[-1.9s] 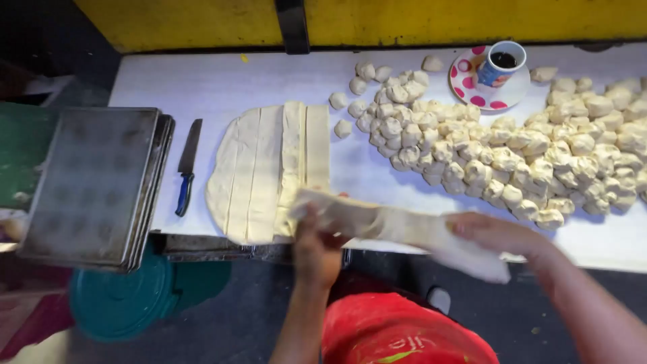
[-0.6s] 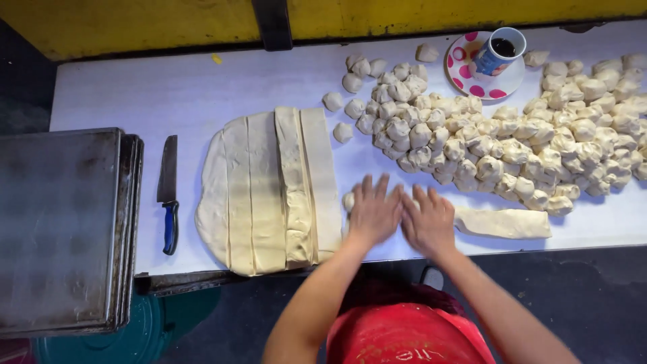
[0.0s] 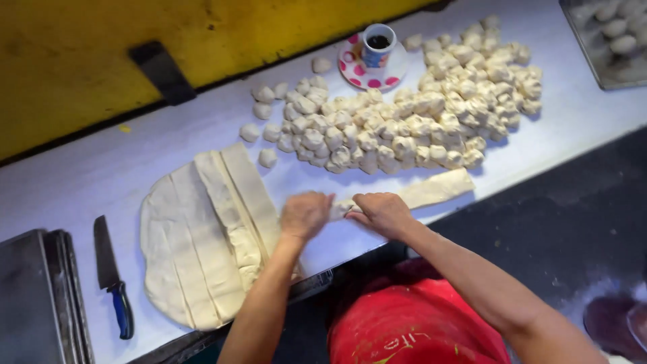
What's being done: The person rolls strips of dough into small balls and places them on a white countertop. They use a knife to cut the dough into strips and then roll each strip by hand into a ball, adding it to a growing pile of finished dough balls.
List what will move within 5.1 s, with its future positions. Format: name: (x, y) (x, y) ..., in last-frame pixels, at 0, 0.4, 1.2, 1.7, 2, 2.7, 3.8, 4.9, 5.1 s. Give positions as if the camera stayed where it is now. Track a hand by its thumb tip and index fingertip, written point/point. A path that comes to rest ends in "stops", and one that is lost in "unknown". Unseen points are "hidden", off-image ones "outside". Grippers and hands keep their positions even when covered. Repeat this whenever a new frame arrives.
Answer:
long dough strip: (384, 202) (392, 195) (314, 236) (312, 238) (316, 237) (317, 248) (327, 234) (317, 243) (312, 244)
left hand: (334, 199)/(320, 210) (408, 211)/(389, 187) (370, 217)/(354, 215) (377, 235)/(373, 212) (366, 185)/(357, 174) (372, 234)/(369, 222) (404, 224)/(400, 209) (381, 225)/(379, 214) (381, 238)/(377, 210)
right hand: (349, 219)/(359, 205) (428, 206)/(424, 173) (372, 226)/(365, 200) (387, 232)/(381, 209) (371, 180)/(370, 171) (391, 228)/(391, 214) (426, 218)/(420, 203) (418, 196)/(415, 193) (388, 208)/(390, 220)

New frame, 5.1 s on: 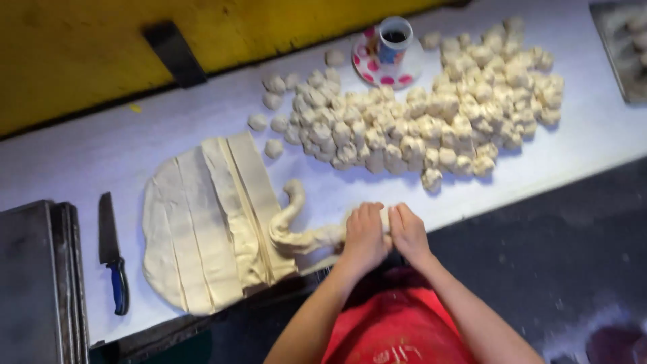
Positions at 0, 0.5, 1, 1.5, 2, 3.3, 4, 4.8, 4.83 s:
long dough strip: (311, 239) (308, 236) (306, 240) (302, 239) (302, 240) (286, 236) (297, 235) (310, 232) (315, 228)
small dough ball: hidden (397, 246) (417, 179) stops
small dough ball: hidden hidden hidden hidden (382, 220) (386, 183) stops
left hand: (383, 239)/(381, 210) (409, 224)/(386, 192) (385, 235)/(378, 224) (363, 228)/(355, 213) (370, 223)/(366, 221) (333, 234)/(325, 223) (364, 204)/(356, 215) (294, 195)/(276, 179) (289, 194)/(275, 183)
right hand: (392, 209)/(394, 222) (387, 261)/(392, 262) (378, 205)/(382, 218) (389, 194)/(392, 189) (371, 218)/(374, 229) (359, 199)/(354, 193) (374, 279)/(379, 283) (335, 257)/(333, 237) (346, 252)/(343, 232)

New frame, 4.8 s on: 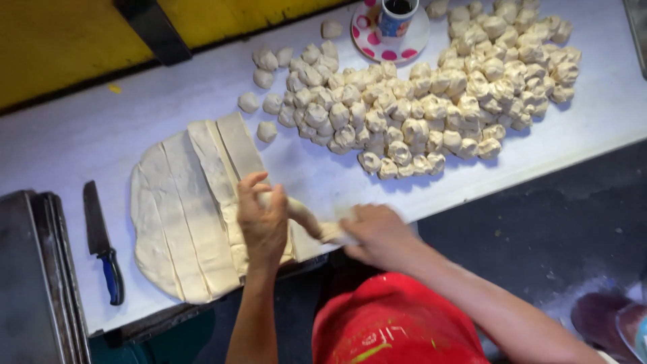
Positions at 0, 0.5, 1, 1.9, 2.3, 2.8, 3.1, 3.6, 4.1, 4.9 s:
long dough strip: (313, 224) (356, 220) (349, 217) (336, 213) (333, 219) (324, 215) (324, 212) (315, 213) (316, 208) (342, 211)
left hand: (285, 190)/(270, 178) (420, 246)/(406, 210) (408, 222)/(406, 207) (383, 226)/(381, 202) (392, 203)/(383, 203) (362, 229)/(359, 206) (376, 215)/(372, 208) (351, 218)/(348, 210) (361, 189)/(355, 195) (362, 233)/(343, 197)
right hand: (346, 248)/(343, 227) (427, 224)/(423, 200) (412, 199)/(413, 213) (389, 200)/(389, 209) (369, 356)/(387, 356) (368, 200)/(369, 214) (376, 209)/(383, 224) (353, 203)/(354, 207) (359, 309)/(357, 313) (377, 214)/(374, 190)

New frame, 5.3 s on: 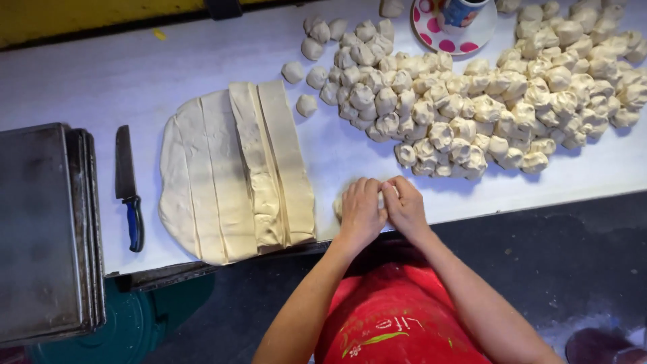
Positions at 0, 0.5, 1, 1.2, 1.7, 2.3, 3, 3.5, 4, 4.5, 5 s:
long dough strip: (359, 202) (350, 192) (347, 202) (353, 203) (356, 202) (373, 214) (391, 209) (390, 206) (383, 201) (341, 136) (406, 139)
left hand: (383, 210)/(379, 192) (392, 168)/(377, 172) (371, 211)/(367, 190) (374, 199)/(372, 199) (366, 227)/(358, 187) (380, 224)/(377, 208) (391, 225)/(400, 188) (393, 226)/(374, 191) (394, 209)/(386, 203) (348, 130)/(344, 140) (398, 163)/(411, 150)
right hand: (386, 183)/(384, 189) (353, 321)/(340, 313) (366, 179)/(368, 191) (377, 182)/(383, 194) (388, 213)/(388, 192) (383, 193)/(385, 204) (403, 199)/(395, 202) (398, 186)/(393, 191) (384, 182)/(390, 196) (370, 281)/(349, 277) (421, 202)/(431, 199)

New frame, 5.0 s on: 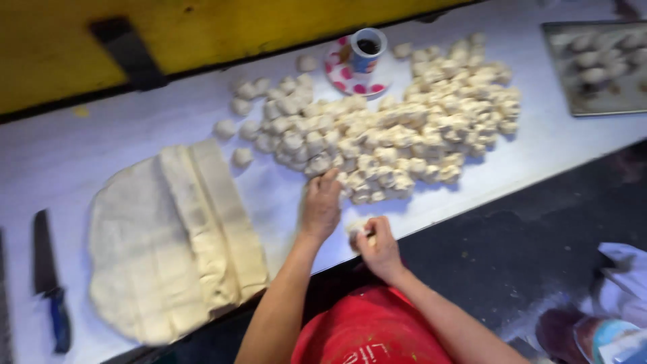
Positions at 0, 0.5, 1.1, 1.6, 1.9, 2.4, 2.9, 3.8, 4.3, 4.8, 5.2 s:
long wrinkled dough strip: (197, 227) (197, 227) (197, 227) (194, 225) (203, 225) (208, 230) (159, 301) (358, 228) (346, 224) (343, 226) (350, 223)
left hand: (332, 202)/(340, 189) (435, 217)/(438, 202) (416, 197)/(413, 196) (211, 252)/(228, 263) (138, 289)/(140, 281) (137, 162)/(141, 149) (182, 281)/(162, 261) (309, 269)/(288, 255) (301, 198)/(291, 182) (299, 231)/(288, 234) (350, 233)/(333, 207)
right hand: (360, 234)/(368, 229) (463, 211)/(462, 212) (485, 163)/(492, 160) (268, 207)/(261, 203) (160, 161)/(147, 151) (160, 172)/(146, 141) (192, 277)/(172, 255) (370, 247)/(367, 230) (311, 217)/(309, 203) (308, 242)/(309, 224) (370, 241)/(372, 212)

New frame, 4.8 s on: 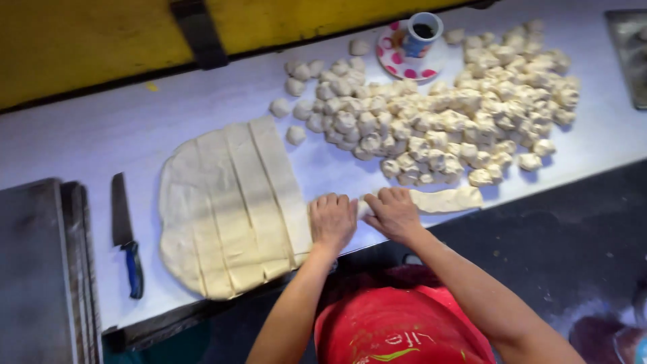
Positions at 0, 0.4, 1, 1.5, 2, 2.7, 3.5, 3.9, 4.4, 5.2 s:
long wrinkled dough strip: (394, 204) (415, 197) (375, 225) (330, 234) (329, 240) (340, 221) (342, 230) (342, 233) (337, 238) (336, 232)
left hand: (357, 202)/(344, 206) (407, 208)/(393, 181) (382, 213)/(364, 222) (359, 225)/(344, 220) (383, 244)/(371, 233) (383, 211)/(376, 191) (400, 236)/(394, 211) (415, 216)/(408, 215) (389, 224)/(383, 210) (402, 221)/(385, 193)
right hand: (363, 216)/(365, 197) (426, 219)/(430, 189) (397, 238)/(399, 214) (369, 231)/(363, 207) (402, 241)/(393, 220) (384, 211)/(383, 193) (403, 203)/(404, 216) (421, 217)/(423, 229) (427, 181)/(431, 170) (419, 245)/(430, 247)

